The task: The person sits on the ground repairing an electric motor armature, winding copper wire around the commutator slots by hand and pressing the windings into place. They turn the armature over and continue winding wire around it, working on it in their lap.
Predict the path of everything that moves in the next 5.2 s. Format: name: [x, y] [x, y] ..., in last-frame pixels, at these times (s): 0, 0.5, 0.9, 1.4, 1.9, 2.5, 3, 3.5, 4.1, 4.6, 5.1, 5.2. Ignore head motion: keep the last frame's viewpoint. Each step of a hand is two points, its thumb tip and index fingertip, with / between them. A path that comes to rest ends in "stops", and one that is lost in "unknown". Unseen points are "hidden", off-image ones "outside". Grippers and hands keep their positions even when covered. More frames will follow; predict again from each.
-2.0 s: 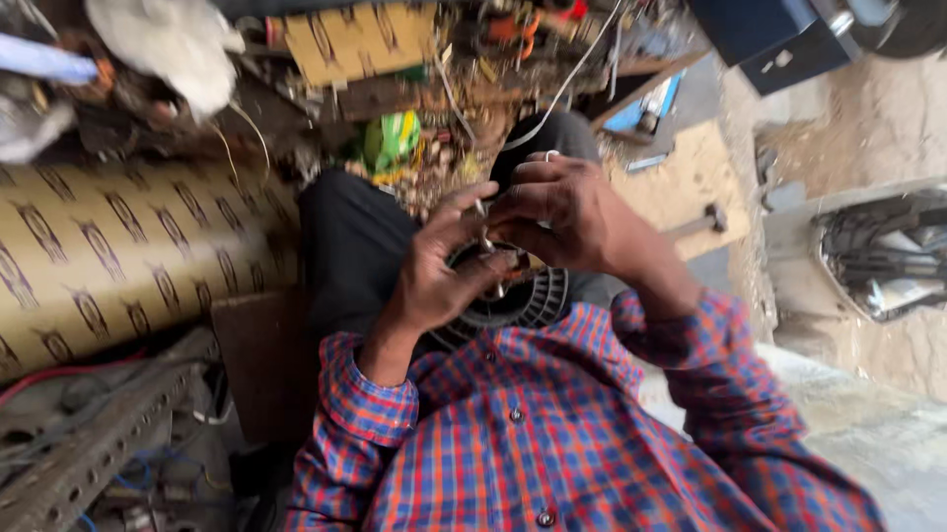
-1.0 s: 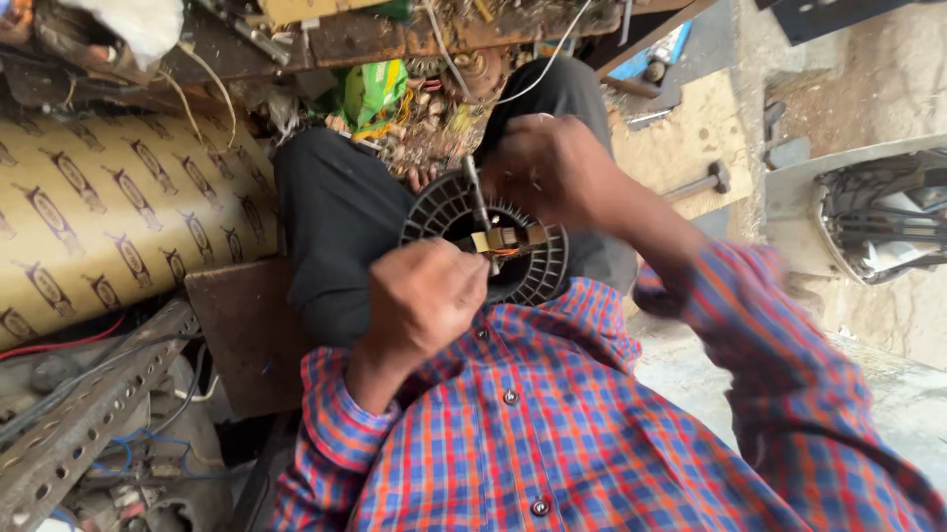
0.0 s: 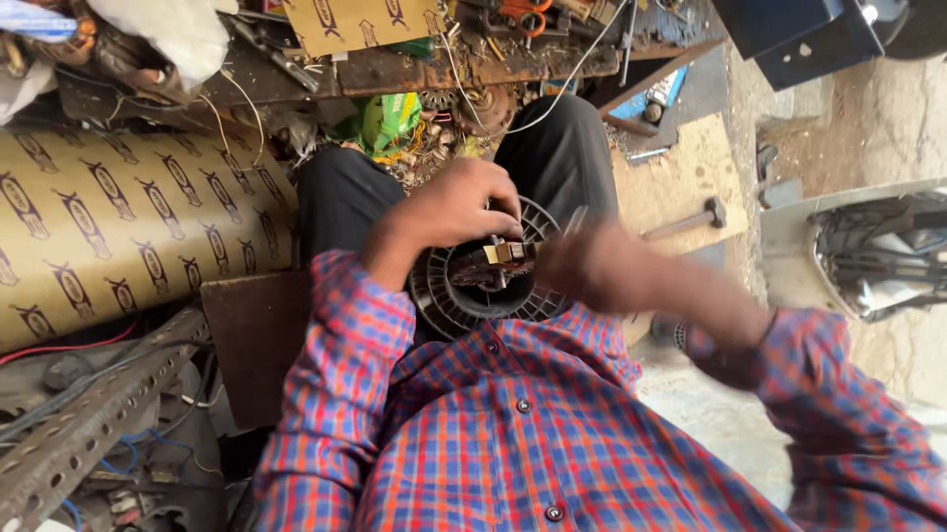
thin copper wire: [536, 266] [519, 263] [505, 261] [521, 307] [547, 231] [569, 256] [565, 162] [538, 277] [540, 199] [524, 206] [509, 214] [511, 216]
left hand: [533, 219]/[525, 206] [530, 230]/[513, 225] [505, 291]/[505, 284] [528, 217]/[521, 204] [536, 228]/[521, 207] [495, 270]/[497, 244] [499, 212]/[486, 209] [511, 228]/[501, 222] [531, 218]/[509, 211] [504, 298]/[499, 289] [479, 260]/[468, 257] [515, 230]/[502, 224]
right hand: [568, 293]/[549, 285] [545, 195]/[543, 187] [531, 272]/[531, 262] [551, 328]/[553, 319] [566, 233]/[576, 226] [583, 269]/[585, 257] [568, 154]/[573, 149] [558, 296]/[548, 287] [555, 202]/[561, 200] [503, 231]/[489, 224] [521, 208]/[521, 195] [555, 187]/[552, 183]

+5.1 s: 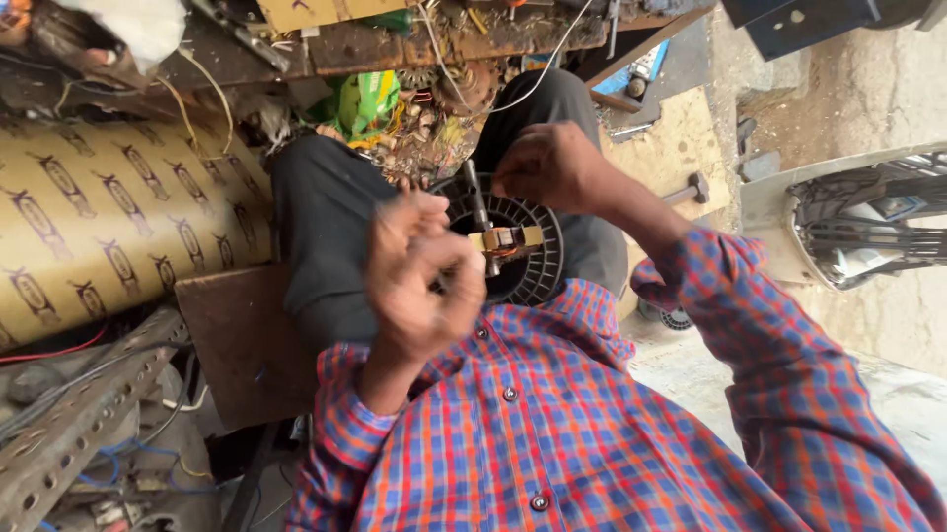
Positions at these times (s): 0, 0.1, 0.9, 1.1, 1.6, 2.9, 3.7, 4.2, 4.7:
thin copper wire: [494, 195] [496, 198] [515, 220] [497, 176] [511, 301] [508, 301] [497, 172] [515, 297] [532, 235]
left hand: [467, 245]/[455, 242] [502, 212]/[488, 206] [495, 271]/[484, 263] [482, 270]/[471, 271] [497, 192]/[489, 186] [500, 205]/[489, 200] [482, 269]/[473, 266] [506, 204]/[501, 198] [526, 205]/[516, 194]
right hand: [507, 189]/[506, 176] [540, 166]/[537, 161] [539, 223]/[531, 215] [512, 171]/[512, 160] [554, 337]/[541, 327] [532, 335]/[534, 325] [511, 174]/[513, 163] [546, 331]/[527, 311] [561, 222]/[552, 211]

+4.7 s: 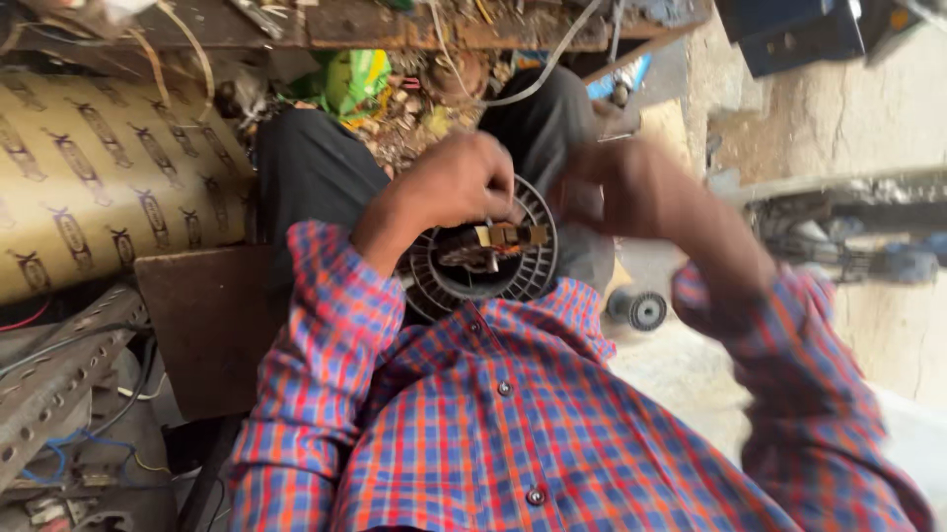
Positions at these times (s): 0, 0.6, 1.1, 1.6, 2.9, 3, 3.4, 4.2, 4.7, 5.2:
thin copper wire: [531, 234] [550, 169] [531, 205] [506, 249] hidden hidden [510, 289] hidden hidden [521, 237]
left hand: [526, 204]/[518, 192] [529, 203]/[512, 190] [478, 248]/[468, 245] [512, 290]/[510, 272] [490, 280]/[484, 268] [479, 267]/[469, 256] [497, 194]/[486, 189] [478, 284]/[473, 273] [521, 204]/[515, 195] [524, 198]/[512, 181]
right hand: [558, 223]/[550, 211] [552, 183]/[553, 180] [512, 185]/[507, 169] [532, 271]/[498, 249] [519, 253]/[503, 241] [504, 187]/[497, 175] [539, 315]/[545, 310] [511, 236]/[497, 227] [550, 327]/[535, 309] [554, 249]/[540, 246]

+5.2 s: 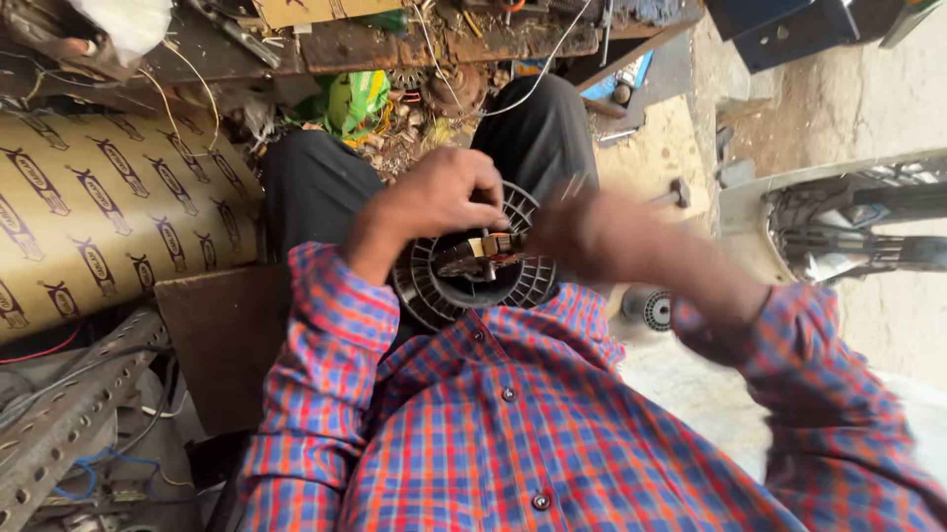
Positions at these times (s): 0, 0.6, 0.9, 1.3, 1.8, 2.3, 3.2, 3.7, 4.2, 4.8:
thin copper wire: [522, 247] [539, 202] [536, 195] [532, 185] [558, 186] [510, 315] [511, 304] [511, 299] [538, 226] [518, 204]
left hand: [521, 209]/[508, 194] [518, 207]/[503, 190] [500, 283]/[501, 274] [540, 222]/[515, 179] [498, 179]/[507, 168] [488, 218]/[488, 207] [495, 286]/[493, 276] [518, 210]/[511, 198] [527, 211]/[512, 191] [521, 207]/[506, 192]
right hand: [556, 257]/[541, 255] [562, 202]/[552, 193] [508, 252]/[496, 246] [552, 184]/[542, 183] [578, 187]/[581, 170] [536, 351]/[523, 345] [510, 240]/[515, 237] [552, 320]/[546, 311] [547, 230]/[542, 223] [553, 198]/[551, 195]

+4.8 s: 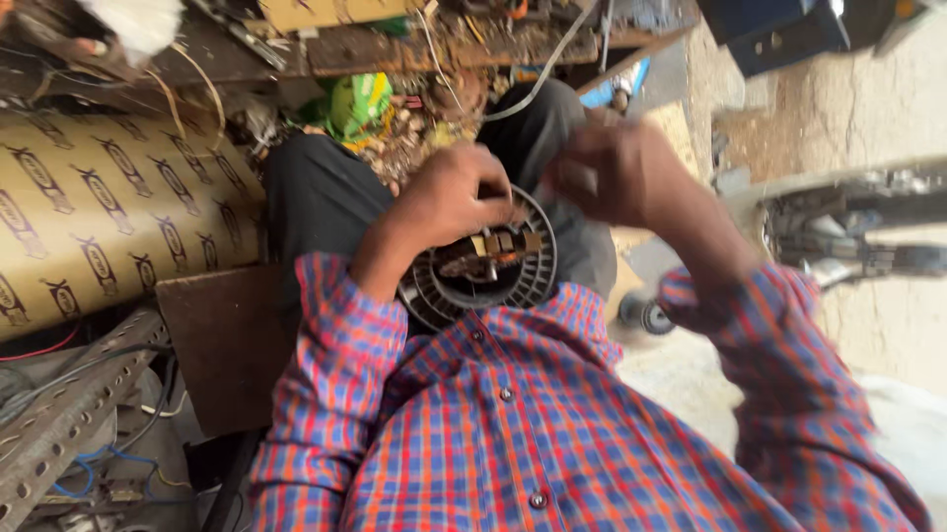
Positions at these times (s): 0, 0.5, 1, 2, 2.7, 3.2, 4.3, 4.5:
thin copper wire: [518, 206] [499, 184] [558, 172] [533, 170] [505, 206] [509, 297] stops
left hand: [522, 209]/[506, 194] [459, 239]/[460, 233] [527, 225]/[541, 223] [471, 330]/[473, 299] [496, 272]/[494, 255] [504, 218]/[498, 212] [515, 214]/[502, 204] [507, 230]/[502, 218]
right hand: [552, 200]/[550, 198] [499, 181]/[494, 167] [573, 167]/[576, 159] [549, 134]/[548, 112] [514, 207]/[514, 203] [531, 341]/[521, 327] [545, 194]/[544, 187] [528, 326]/[520, 309]

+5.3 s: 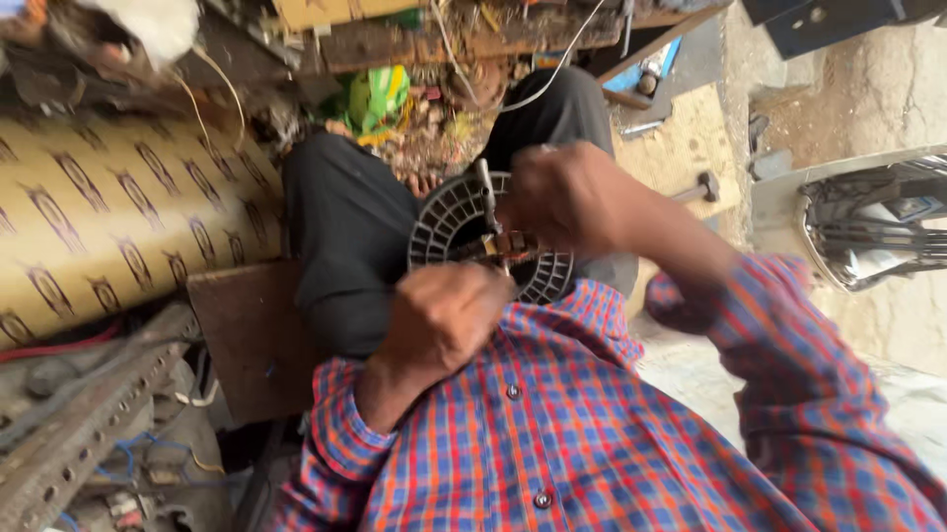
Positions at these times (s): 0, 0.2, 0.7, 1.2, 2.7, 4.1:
thin copper wire: [545, 250] [550, 239] [560, 213] [593, 287] [563, 212] [539, 263]
left hand: [501, 290]/[499, 273] [500, 197]/[483, 196] [475, 242]/[469, 238] [539, 223]/[521, 210] [537, 197]/[519, 183] [529, 217]/[525, 202]
right hand: [514, 235]/[505, 232] [544, 170]/[543, 162] [588, 220]/[583, 212] [624, 289]/[608, 279] [575, 208]/[563, 216] [566, 286]/[561, 278]

